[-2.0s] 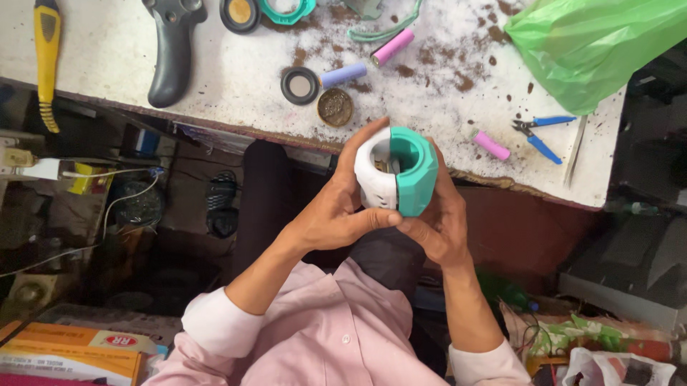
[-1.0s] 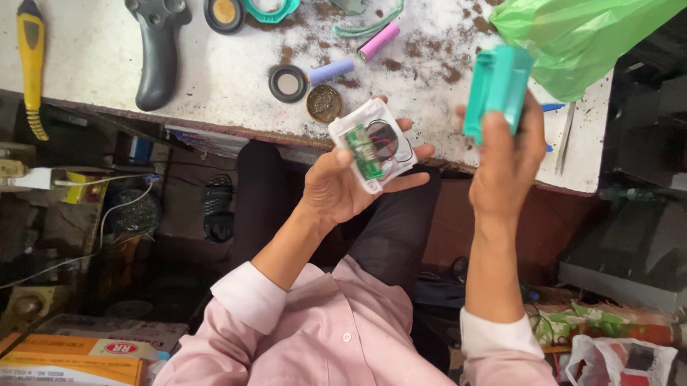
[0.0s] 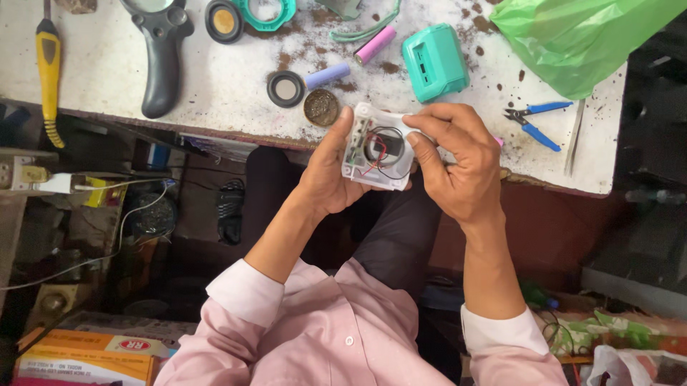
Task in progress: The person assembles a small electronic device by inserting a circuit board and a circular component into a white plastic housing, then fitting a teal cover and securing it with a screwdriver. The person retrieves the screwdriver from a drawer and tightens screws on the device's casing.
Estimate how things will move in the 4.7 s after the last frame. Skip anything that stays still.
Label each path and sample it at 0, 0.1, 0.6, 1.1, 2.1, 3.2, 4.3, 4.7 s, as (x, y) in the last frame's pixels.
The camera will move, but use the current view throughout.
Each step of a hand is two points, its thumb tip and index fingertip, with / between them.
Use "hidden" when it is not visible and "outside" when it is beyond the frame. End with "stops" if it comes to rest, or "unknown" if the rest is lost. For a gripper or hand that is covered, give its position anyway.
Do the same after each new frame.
white plastic housing: (379, 148) (379, 150) (385, 174) (381, 181) (375, 181) (378, 186) stops
green circuit board: (359, 142) (360, 141) (373, 151) (370, 156) (371, 194) (373, 167) (378, 166) (372, 167)
left hand: (342, 109)/(398, 121) (344, 107)/(399, 123) (343, 133)/(404, 137) (372, 199)/(388, 146) (359, 211)/(393, 152) (378, 206)/(401, 154) (379, 206)/(399, 161) (375, 205)/(394, 160)
right hand: (408, 134)/(410, 114) (401, 137)/(398, 120) (399, 144)/(391, 131) (398, 162)/(388, 142) (392, 215)/(380, 198) (404, 172)/(395, 161) (414, 172)/(397, 157) (405, 173)/(392, 159)

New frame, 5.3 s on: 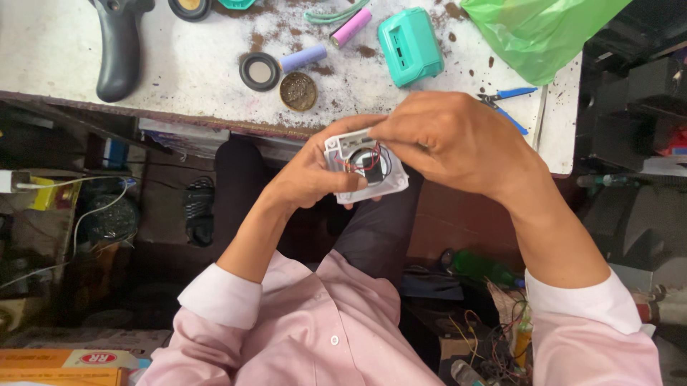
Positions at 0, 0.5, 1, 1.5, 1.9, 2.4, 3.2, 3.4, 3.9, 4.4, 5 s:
white plastic housing: (366, 166) (371, 144) (366, 147) (365, 147) (365, 145) (366, 147) (373, 152) (373, 151) (364, 149) (355, 121) (342, 118)
green circuit board: (357, 145) (367, 119) (361, 120) (360, 121) (358, 120) (359, 123) (376, 150) (377, 149) (359, 131) (334, 109) (323, 119)
left hand: (362, 185)/(380, 120) (371, 159)/(382, 104) (365, 160)/(375, 108) (364, 160)/(375, 107) (364, 160)/(373, 104) (365, 163)/(380, 108) (373, 182)/(383, 130) (371, 187)/(379, 128) (359, 138)/(369, 125) (313, 105)/(347, 91) (320, 114)/(330, 78)
right hand: (389, 148)/(378, 134) (398, 120)/(386, 109) (384, 118)/(384, 111) (383, 121)/(382, 111) (381, 124)/(380, 111) (381, 130)/(376, 115) (390, 153)/(391, 113) (393, 153)/(396, 118) (381, 130)/(380, 104) (409, 115)/(414, 97) (391, 72)/(441, 17)

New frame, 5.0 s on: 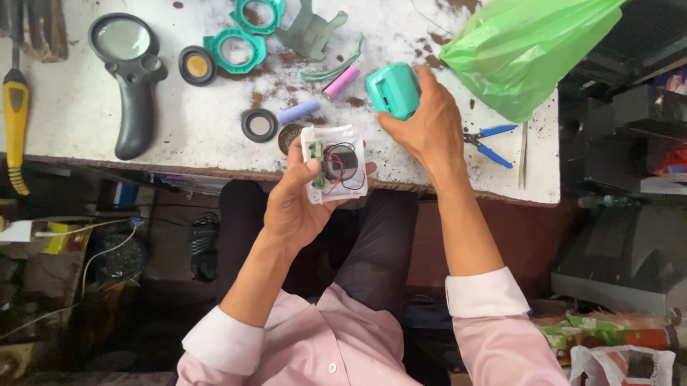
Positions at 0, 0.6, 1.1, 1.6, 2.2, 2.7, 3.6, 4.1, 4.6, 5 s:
white plastic housing: (335, 163) (341, 146) (348, 147) (357, 150) (365, 154) (368, 155) (354, 152) (363, 158) (366, 164) (369, 170)
teal plastic cover: (394, 90) (375, 150) (384, 145) (454, 143) (440, 150) (410, 152) (386, 155) (393, 160) (396, 164) (408, 164)
green circuit board: (317, 164) (345, 157) (359, 156) (364, 156) (381, 161) (382, 164) hidden hidden hidden hidden
left hand: (314, 162)/(323, 126) (314, 135)/(337, 104) (327, 138)/(344, 105) (329, 140)/(347, 106) (350, 144)/(357, 107) (354, 147)/(359, 110) (337, 141)/(361, 111) (357, 156)/(367, 118) (368, 162)/(369, 123) (393, 212)/(383, 124)
right hand: (381, 115)/(423, 66) (362, 178)/(400, 120) (374, 170)/(404, 119) (501, 158)/(453, 125) (434, 177)/(458, 131) (403, 178)/(435, 124) (368, 183)/(416, 124) (376, 192)/(419, 130) (381, 197)/(420, 137) (393, 210)/(420, 138)

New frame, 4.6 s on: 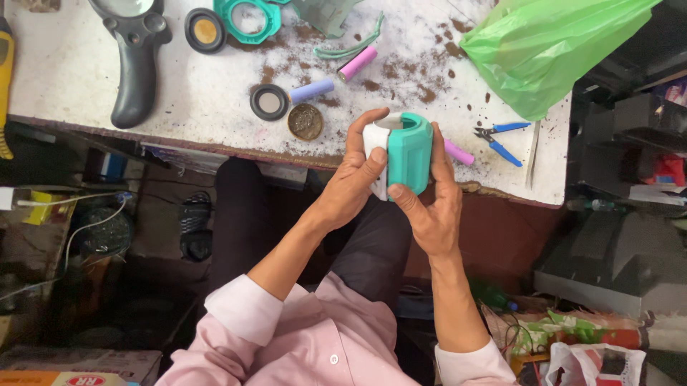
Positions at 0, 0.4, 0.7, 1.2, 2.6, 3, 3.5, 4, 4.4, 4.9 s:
white plastic housing: (377, 152) (380, 158) (384, 183) (417, 221) (368, 164) (363, 155) (369, 154) (363, 142) (355, 143) (360, 163)
teal plastic cover: (409, 154) (422, 155) (432, 175) (441, 182) (377, 126) (371, 123) (376, 120) (372, 108) (367, 109) (358, 123)
left hand: (379, 150)/(382, 109) (404, 204)/(398, 111) (418, 225)/(404, 133) (434, 217)/(425, 170) (404, 170)/(362, 108) (400, 161)/(356, 105) (398, 169)/(374, 99) (386, 143)/(361, 91) (360, 123)/(350, 97) (393, 166)/(355, 100)
right hand: (391, 187)/(434, 128) (402, 202)/(434, 129) (384, 234)/(450, 138) (390, 206)/(448, 147) (375, 179)/(404, 117) (374, 166)/(393, 116) (377, 162)/(391, 118) (363, 192)/(396, 113) (356, 183)/(384, 123) (362, 198)/(394, 121)

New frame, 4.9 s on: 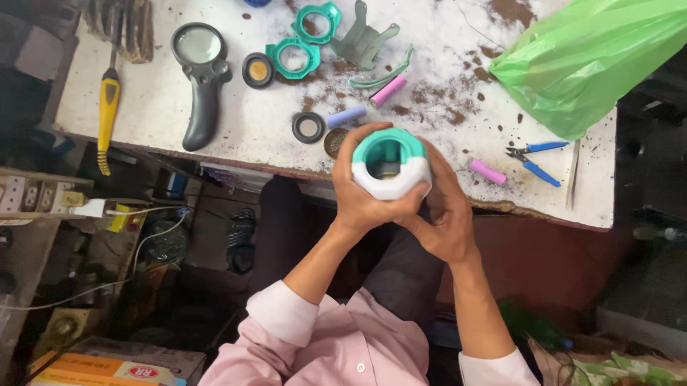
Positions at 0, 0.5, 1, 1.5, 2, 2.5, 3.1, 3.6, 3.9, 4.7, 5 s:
white plastic housing: (391, 182) (415, 199) (368, 205) (303, 201) (342, 186) (357, 197) (358, 212) (330, 216) (324, 218) (274, 263) (241, 281)
teal plastic cover: (389, 146) (416, 162) (363, 170) (295, 164) (360, 161) (373, 171) (373, 185) (336, 185) (330, 185) (284, 235) (247, 253)
left hand: (421, 185)/(386, 125) (446, 201)/(408, 140) (399, 206)/(352, 149) (338, 193)/(287, 147) (318, 171)/(349, 141) (334, 180)/(364, 152) (341, 203)/(347, 173) (311, 192)/(334, 175) (312, 192)/(332, 170) (265, 241)/(283, 213) (223, 258)/(245, 228)
right hand: (392, 216)/(423, 144) (411, 206)/(431, 163) (381, 211)/(384, 161) (355, 170)/(350, 141) (332, 224)/(389, 157) (348, 229)/(399, 177) (355, 246)/(398, 182) (335, 241)/(359, 195) (335, 254)/(346, 195) (301, 287)/(315, 245) (344, 194)/(347, 176)

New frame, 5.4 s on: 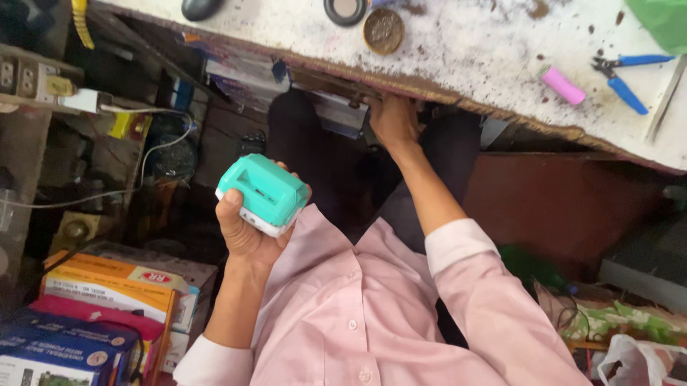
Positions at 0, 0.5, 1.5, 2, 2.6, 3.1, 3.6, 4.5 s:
white plastic housing: (255, 218) (284, 228) (274, 233) (283, 221) (264, 224) (251, 226) (271, 187) (344, 168)
teal plastic cover: (264, 190) (291, 198) (288, 207) (306, 198) (287, 200) (268, 199) (301, 172) (373, 162)
wooden tool drawer: (349, 91) (365, 122) (363, 130) (363, 130) (363, 130) (363, 130) (369, 127) hidden
small yellow screwdriver: hidden hidden hidden hidden hidden hidden (371, 169) (418, 153)
left hand: (235, 194)/(265, 164) (270, 200)/(294, 170) (264, 214)/(300, 168) (278, 204)/(318, 158) (258, 209)/(297, 160) (241, 205)/(278, 159) (265, 174)/(323, 135) (373, 189)/(373, 130)
right hand: (361, 86)/(366, 73) (370, 168)/(374, 161) (327, 126)/(317, 117) (308, 124)/(304, 107) (323, 121)/(316, 106) (334, 118)/(338, 118) (366, 181)/(372, 153) (394, 139)/(389, 135)

